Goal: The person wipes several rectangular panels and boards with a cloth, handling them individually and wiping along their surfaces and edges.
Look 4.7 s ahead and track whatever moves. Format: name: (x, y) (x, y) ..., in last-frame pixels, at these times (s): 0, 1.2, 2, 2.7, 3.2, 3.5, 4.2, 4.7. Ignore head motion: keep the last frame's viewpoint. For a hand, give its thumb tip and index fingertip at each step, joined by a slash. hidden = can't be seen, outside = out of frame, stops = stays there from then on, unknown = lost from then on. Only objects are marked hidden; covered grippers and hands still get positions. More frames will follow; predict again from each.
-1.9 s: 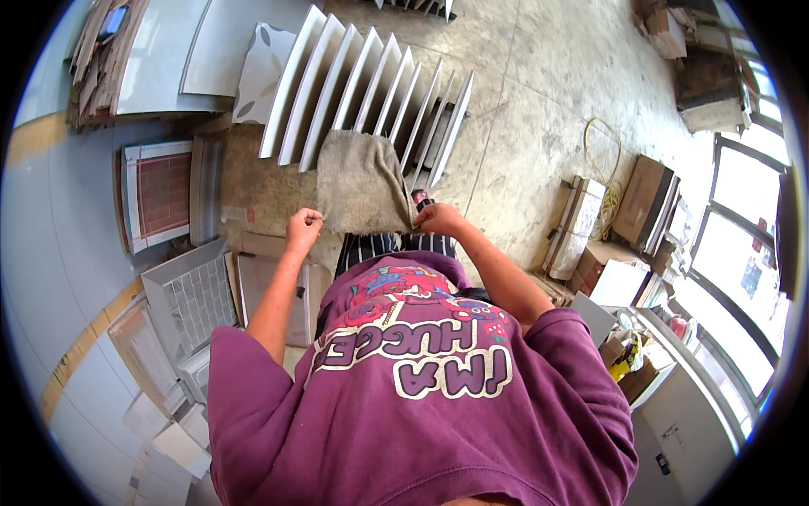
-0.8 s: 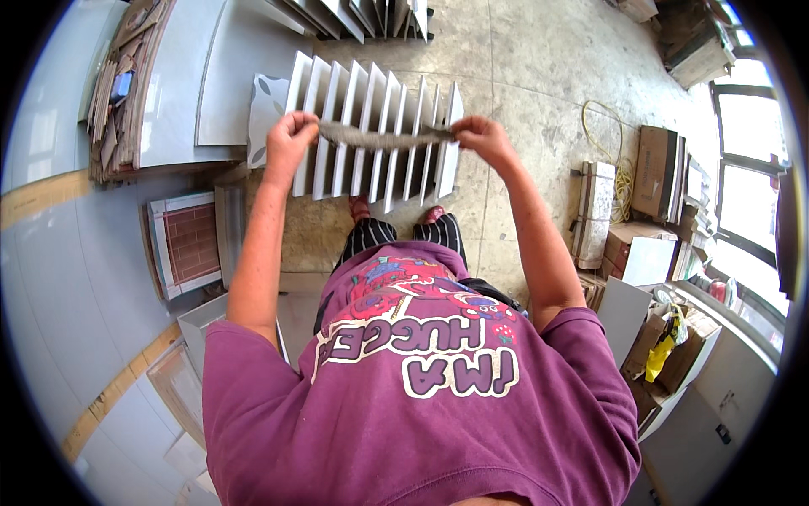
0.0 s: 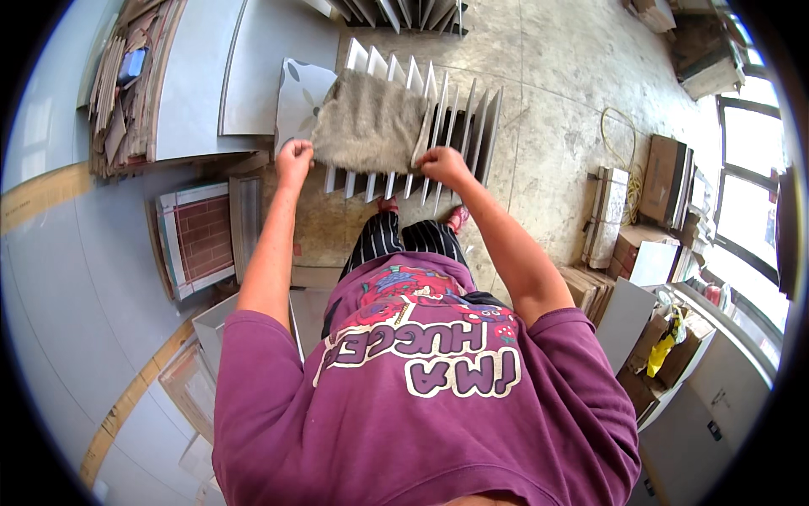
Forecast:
gray-brown cloth: (370, 124) (378, 89) (355, 164) (359, 228) (405, 81) (396, 104) (402, 211) (455, 203)
left hand: (310, 148)/(309, 146) (294, 68)/(294, 63) (298, 204)/(297, 200) (291, 204)/(289, 198) (318, 62)/(316, 56) (327, 115)/(326, 111) (347, 240)/(346, 236) (407, 173)/(408, 170)
right hand: (428, 166)/(421, 162) (466, 111)/(457, 102) (414, 209)/(406, 204) (437, 245)/(428, 238) (469, 119)/(466, 111) (450, 146)/(446, 140) (459, 247)/(452, 244) (512, 212)/(505, 208)

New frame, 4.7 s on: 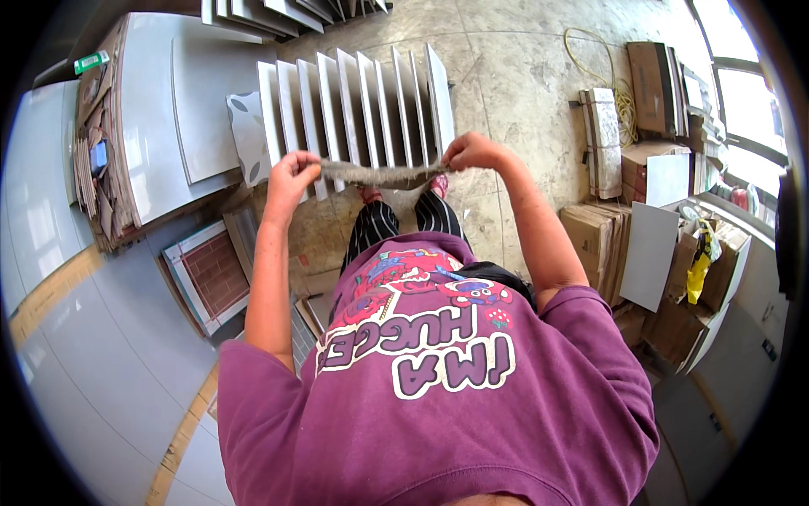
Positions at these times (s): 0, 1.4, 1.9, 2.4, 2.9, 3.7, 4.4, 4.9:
gray-brown cloth: (382, 176) (413, 184) (384, 126) (353, 81) (370, 172) (331, 177) (285, 113) (335, 202)
left hand: (318, 166)/(318, 162) (368, 220)/(368, 215) (321, 112)/(322, 106) (299, 114)/(297, 111) (327, 220)/(326, 217) (255, 161)/(256, 156) (238, 155)/(237, 152) (312, 249)/(311, 246)
right hand: (455, 166)/(448, 164) (470, 205)/(466, 203) (464, 128)/(459, 119) (417, 100)/(413, 94) (432, 202)/(429, 200) (406, 166)/(404, 167) (346, 131)/(343, 127) (407, 210)/(401, 209)

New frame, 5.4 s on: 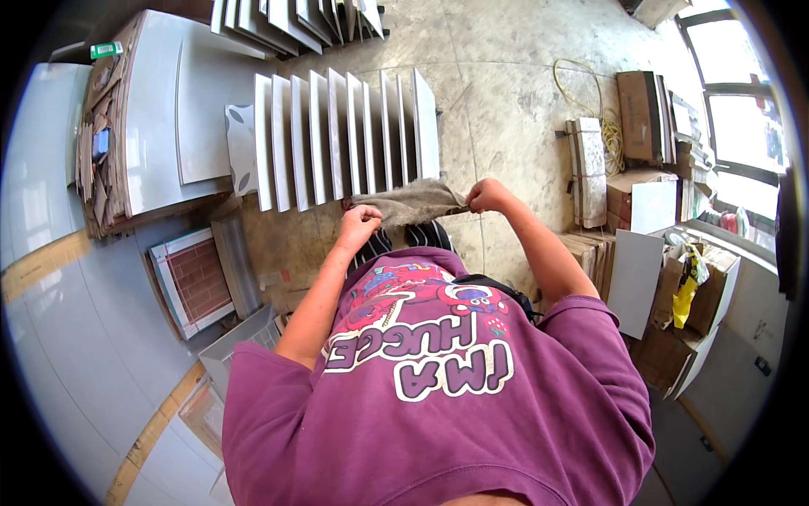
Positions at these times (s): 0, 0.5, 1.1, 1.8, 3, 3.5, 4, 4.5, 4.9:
gray-brown cloth: (411, 204) (442, 215) (453, 213) (551, 204) (555, 70) (542, 19) outside outside outside
left hand: (377, 219)/(377, 216) (387, 228)/(388, 224) (397, 220)/(396, 215) (503, 205)/(503, 201) (511, 68)/(509, 66) (519, 37)/(516, 35) (483, 2)/(480, 1) outside outside
right hand: (473, 206)/(468, 204) (500, 226)/(498, 222) (521, 218)/(518, 213) (591, 204)/(588, 200) (593, 68)/(589, 67) (580, 18)/(576, 18) outside outside outside

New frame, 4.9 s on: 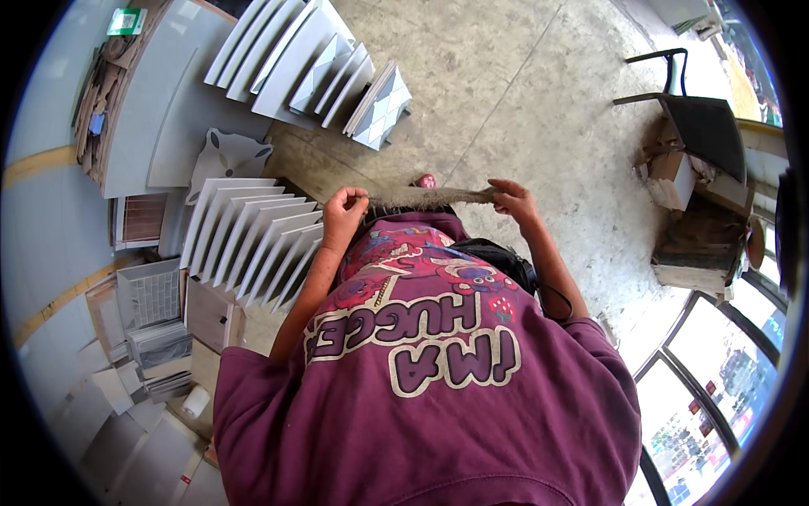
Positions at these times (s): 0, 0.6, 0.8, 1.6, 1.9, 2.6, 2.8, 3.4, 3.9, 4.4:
gray-brown cloth: (427, 197) (415, 151) (397, 147) (357, 134) (359, 130) (369, 37) (364, 47) (322, 127) (340, 81) (352, 49)
left hand: (365, 199)/(365, 195) (352, 151)/(357, 145) (333, 138)/(338, 130) (297, 131)/(300, 122) (303, 110)/(306, 106) (317, 20)/(322, 17) (308, 41)/(313, 38) (270, 128)/(272, 129) (287, 59)/(291, 58) (297, 48)/(301, 46)
right hand: (497, 195)/(492, 182) (482, 170)/(481, 165) (466, 172)/(467, 163) (427, 165)/(431, 162) (426, 154)/(429, 151) (420, 73)/(423, 71) (397, 83)/(399, 81) (354, 160)/(356, 158) (387, 104)/(390, 103) (375, 83)/(378, 81)

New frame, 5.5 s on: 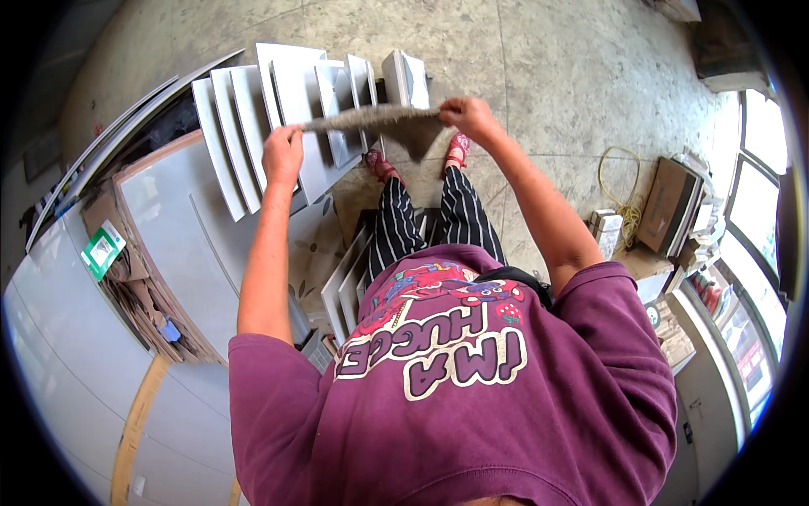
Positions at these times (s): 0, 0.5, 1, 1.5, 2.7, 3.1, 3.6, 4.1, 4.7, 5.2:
gray-brown cloth: (383, 124) (357, 80) (382, 160) (386, 165) (390, 172) (395, 204) (368, 125) (355, 53) (375, 165) (361, 98)
left hand: (298, 132)/(299, 128) (298, 120)/(300, 114) (328, 197)/(329, 195) (312, 170)/(312, 167) (337, 213)/(337, 212) (339, 224)/(339, 223) (294, 114)/(294, 112) (275, 94)/(278, 88) (299, 168)/(301, 166) (287, 95)/(291, 92)
right hand: (444, 116)/(441, 112) (417, 93)/(417, 88) (437, 175)/(436, 170) (444, 151)/(444, 146) (443, 188)/(441, 184) (449, 207)/(447, 204) (425, 100)/(426, 97) (430, 62)/(431, 57) (433, 150)/(433, 146) (426, 82)/(427, 77)

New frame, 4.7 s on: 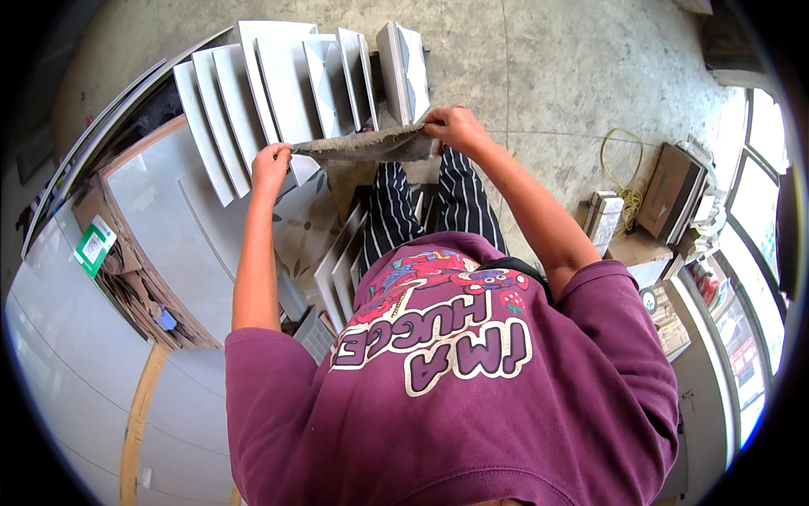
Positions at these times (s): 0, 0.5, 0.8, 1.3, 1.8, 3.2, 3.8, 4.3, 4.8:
gray-brown cloth: (367, 145) (351, 75) (344, 35) (363, 128) (356, 111) (359, 113) (359, 47) (393, 182) (312, 58)
left hand: (286, 150)/(289, 147) (272, 75)/(275, 71) (265, 64)/(267, 59) (285, 155)/(287, 149) (285, 107)/(286, 104) (286, 113)/(289, 110) (285, 99)/(287, 92) (334, 191)/(335, 187) (228, 71)/(232, 65)
right hand: (429, 129)/(428, 124) (421, 57)/(421, 52) (423, 44)/(424, 37) (435, 130)/(434, 124) (422, 92)/(422, 87) (424, 93)/(425, 88) (429, 77)/(429, 70) (448, 162)/(446, 156) (408, 52)/(409, 44)

